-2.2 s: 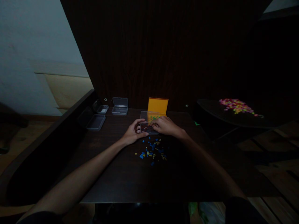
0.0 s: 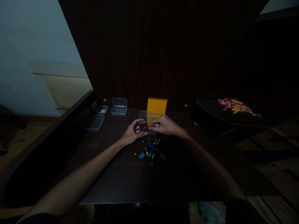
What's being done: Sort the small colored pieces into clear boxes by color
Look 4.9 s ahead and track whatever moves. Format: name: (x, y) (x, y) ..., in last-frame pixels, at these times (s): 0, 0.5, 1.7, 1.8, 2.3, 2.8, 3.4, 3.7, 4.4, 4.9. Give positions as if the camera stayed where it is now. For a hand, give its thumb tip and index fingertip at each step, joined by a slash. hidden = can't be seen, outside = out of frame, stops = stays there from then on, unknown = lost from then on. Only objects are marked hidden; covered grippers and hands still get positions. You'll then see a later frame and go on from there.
small red piece: hidden hidden hidden hidden hidden (138, 152) (150, 126) (148, 125) hidden hidden
right hand: (151, 129)/(148, 128) (148, 127)/(145, 126) (151, 128)/(146, 128) (150, 134)/(144, 135) (142, 153)/(139, 153) (142, 153)/(140, 153) (151, 128)/(151, 128) (150, 128)/(149, 127) (150, 128)/(147, 128) (150, 128)/(147, 128)

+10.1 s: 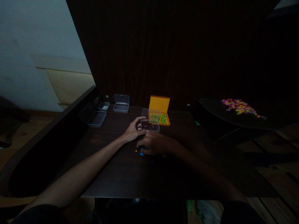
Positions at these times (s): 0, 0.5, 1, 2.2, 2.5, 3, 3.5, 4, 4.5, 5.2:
right hand: (143, 151)/(139, 149) (144, 150)/(139, 149) (140, 150)/(138, 149) (140, 148)/(139, 146) (141, 150)/(140, 146) (139, 147)/(138, 147) (138, 150)/(138, 149) (141, 145)/(140, 146) (143, 149)/(141, 147) (141, 150)/(140, 148)

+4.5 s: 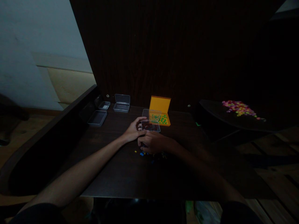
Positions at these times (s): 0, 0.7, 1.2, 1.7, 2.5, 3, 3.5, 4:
small red pieces: hidden hidden (140, 144) (154, 124) (153, 127) (152, 127) hidden hidden
right hand: (143, 149)/(141, 147) (140, 151)/(140, 148) (142, 148)/(141, 146) (155, 126)/(155, 125) (154, 128)/(153, 126) (155, 128)/(152, 128) (157, 127)/(152, 128) (158, 127)/(152, 127)

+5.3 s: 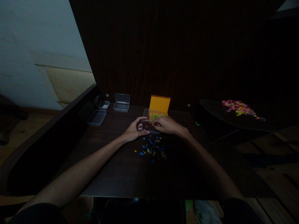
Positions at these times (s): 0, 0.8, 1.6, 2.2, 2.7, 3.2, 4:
small red piece: hidden hidden (137, 151) (150, 127) (152, 124) stops
right hand: (156, 127)/(153, 127) (152, 134)/(149, 134) (138, 152)/(139, 151) (151, 128)/(151, 129) (153, 126)/(152, 126) (155, 122)/(153, 123) (156, 123)/(152, 124)

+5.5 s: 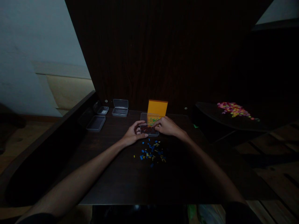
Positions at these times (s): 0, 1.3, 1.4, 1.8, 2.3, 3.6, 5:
small red piece: hidden hidden hidden hidden (145, 151) (153, 125) (153, 127)
right hand: (156, 128)/(151, 128) (157, 127)/(150, 128) (157, 127)/(150, 128) (151, 146)/(147, 146) (145, 154)/(144, 150) (153, 125)/(153, 126) (154, 129)/(153, 129)

